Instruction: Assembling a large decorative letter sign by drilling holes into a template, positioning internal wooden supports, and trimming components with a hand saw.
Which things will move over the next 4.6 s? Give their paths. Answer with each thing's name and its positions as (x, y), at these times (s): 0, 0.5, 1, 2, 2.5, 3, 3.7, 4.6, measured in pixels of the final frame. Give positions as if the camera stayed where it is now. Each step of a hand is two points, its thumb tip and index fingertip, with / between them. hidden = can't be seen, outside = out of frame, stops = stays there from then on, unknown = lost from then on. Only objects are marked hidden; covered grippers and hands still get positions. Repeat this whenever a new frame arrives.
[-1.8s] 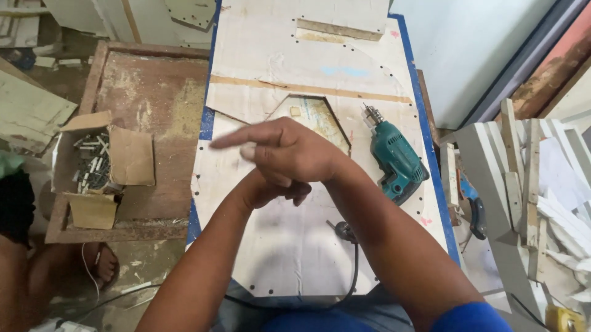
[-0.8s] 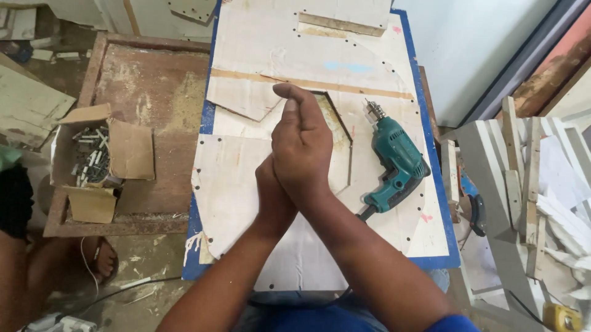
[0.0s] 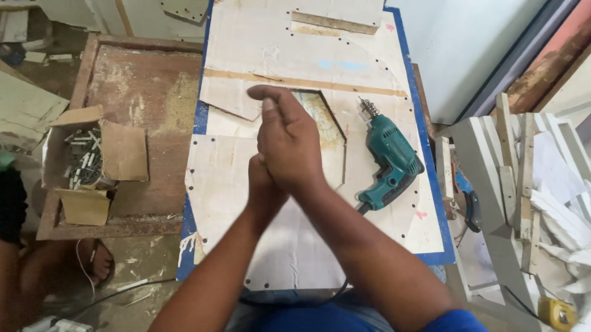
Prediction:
left hand: (268, 203)/(267, 203) (268, 201)/(265, 202) (266, 199)/(262, 199) (317, 174)/(307, 177) (280, 209)/(293, 180) (269, 201)/(274, 177) (253, 209)/(252, 194) (255, 199)/(248, 193)
right hand: (275, 104)/(253, 87) (274, 108)/(254, 89) (238, 151)/(208, 142) (255, 114)/(230, 105) (253, 131)/(226, 118) (241, 165)/(207, 169) (232, 184)/(201, 181) (240, 146)/(207, 142)

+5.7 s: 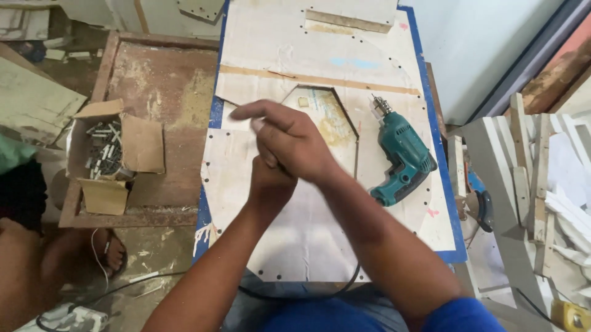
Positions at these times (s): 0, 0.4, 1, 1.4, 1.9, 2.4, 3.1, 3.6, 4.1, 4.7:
left hand: (307, 158)/(295, 169) (303, 157)/(300, 156) (280, 171)/(278, 172) (278, 187)/(276, 187) (267, 184)/(266, 186) (273, 186)/(272, 189) (304, 157)/(303, 163) (298, 164)/(300, 173) (297, 169)/(301, 177) (290, 154)/(294, 142)
right hand: (259, 123)/(231, 110) (260, 146)/(226, 139) (265, 163)/(222, 150) (278, 111)/(256, 104) (267, 162)/(230, 159) (303, 106)/(283, 88) (290, 115)/(272, 89) (262, 154)/(232, 153) (281, 124)/(257, 116) (292, 117)/(269, 99)

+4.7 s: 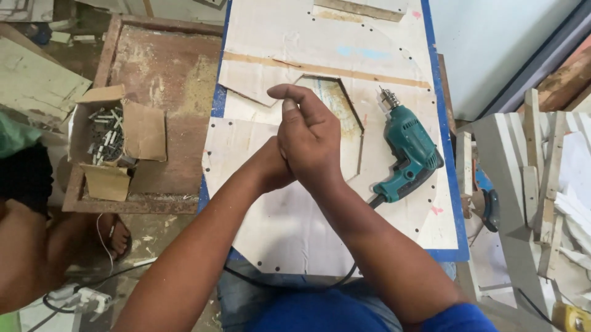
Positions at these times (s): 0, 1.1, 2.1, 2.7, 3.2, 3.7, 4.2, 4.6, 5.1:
green and black screwdriver: hidden (496, 227) (478, 244) (476, 238) (474, 238) (472, 242) (469, 217) (471, 220) (474, 224)
left hand: (294, 144)/(299, 132) (264, 197)/(285, 178) (283, 201)/(282, 185) (278, 204)/(277, 183) (277, 204)/(276, 183) (277, 203)/(276, 183) (277, 203)/(275, 183) (277, 201)/(276, 184) (381, 225)/(376, 192)
right hand: (297, 105)/(274, 86) (494, 238)/(504, 226) (484, 259)/(482, 237) (481, 251)/(481, 232) (479, 250)/(478, 231) (477, 252)/(478, 237) (465, 221)/(471, 213) (469, 210)/(474, 209) (429, 199)/(437, 190)

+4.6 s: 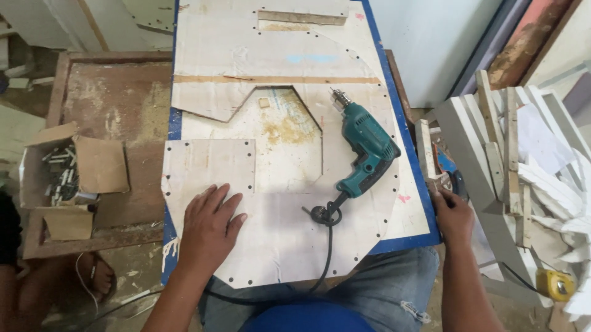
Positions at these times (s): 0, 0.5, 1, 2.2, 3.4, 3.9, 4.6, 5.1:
teal electric drill: (370, 142) (370, 142) (378, 151) (412, 204) (410, 198) stops
large plywood letter with gold glitter face: (333, 166) (333, 166) (333, 166) (332, 135) (266, 114) (179, 132) (205, 120) (207, 133)
left hand: (243, 215)/(240, 198) (346, 222)/(337, 191) (381, 210)/(367, 180) (319, 87)/(287, 123) unknown
right hand: (436, 194)/(441, 192) (389, 189)/(398, 180) (389, 155)/(372, 159) (414, 216)/(404, 221) (243, 256)/(257, 239) (207, 314)/(259, 225) (247, 273)/(208, 226) (214, 278)/(195, 242)

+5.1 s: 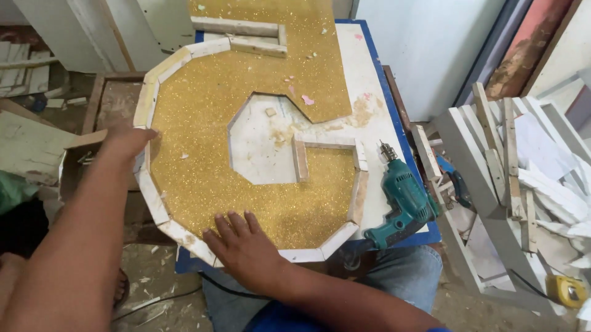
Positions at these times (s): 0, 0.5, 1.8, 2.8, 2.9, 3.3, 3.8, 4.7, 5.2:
short white wooden strip: (426, 153) (426, 153) (426, 153) (315, 174) (295, 190) (279, 192) (263, 194) (265, 189) (261, 187)
left hand: (156, 136)/(112, 118) (157, 149)/(147, 143) (166, 196)/(131, 177) (285, 197)/(258, 161) (288, 190)/(271, 165) (251, 202)/(246, 185) (236, 205)/(230, 185) (231, 199)/(228, 186) (229, 194)/(224, 180)
right hand: (222, 268)/(206, 232) (285, 254)/(282, 229) (460, 189)/(462, 182) (351, 187)/(344, 172) (328, 196)/(324, 182) (313, 204)/(323, 176) (299, 200)/(308, 171) (302, 201)/(303, 184) (298, 194)/(303, 181)

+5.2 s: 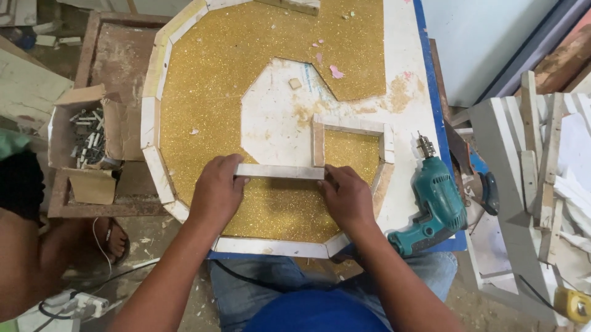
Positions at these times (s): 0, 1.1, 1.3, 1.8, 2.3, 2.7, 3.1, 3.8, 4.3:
left hand: (244, 178)/(240, 160) (255, 178)/(256, 164) (255, 177)/(257, 160) (253, 182)/(248, 156) (258, 179)/(250, 155) (256, 183)/(250, 162) (256, 184)/(258, 164) (253, 184)/(258, 164) (258, 190)/(257, 166)
right hand: (320, 184)/(326, 168) (321, 183)/(327, 169) (322, 185)/(325, 171) (325, 190)/(331, 176) (330, 189)/(330, 181) (329, 187)/(329, 181) (325, 188)/(329, 179) (328, 189)/(330, 182) (326, 184)/(327, 178)

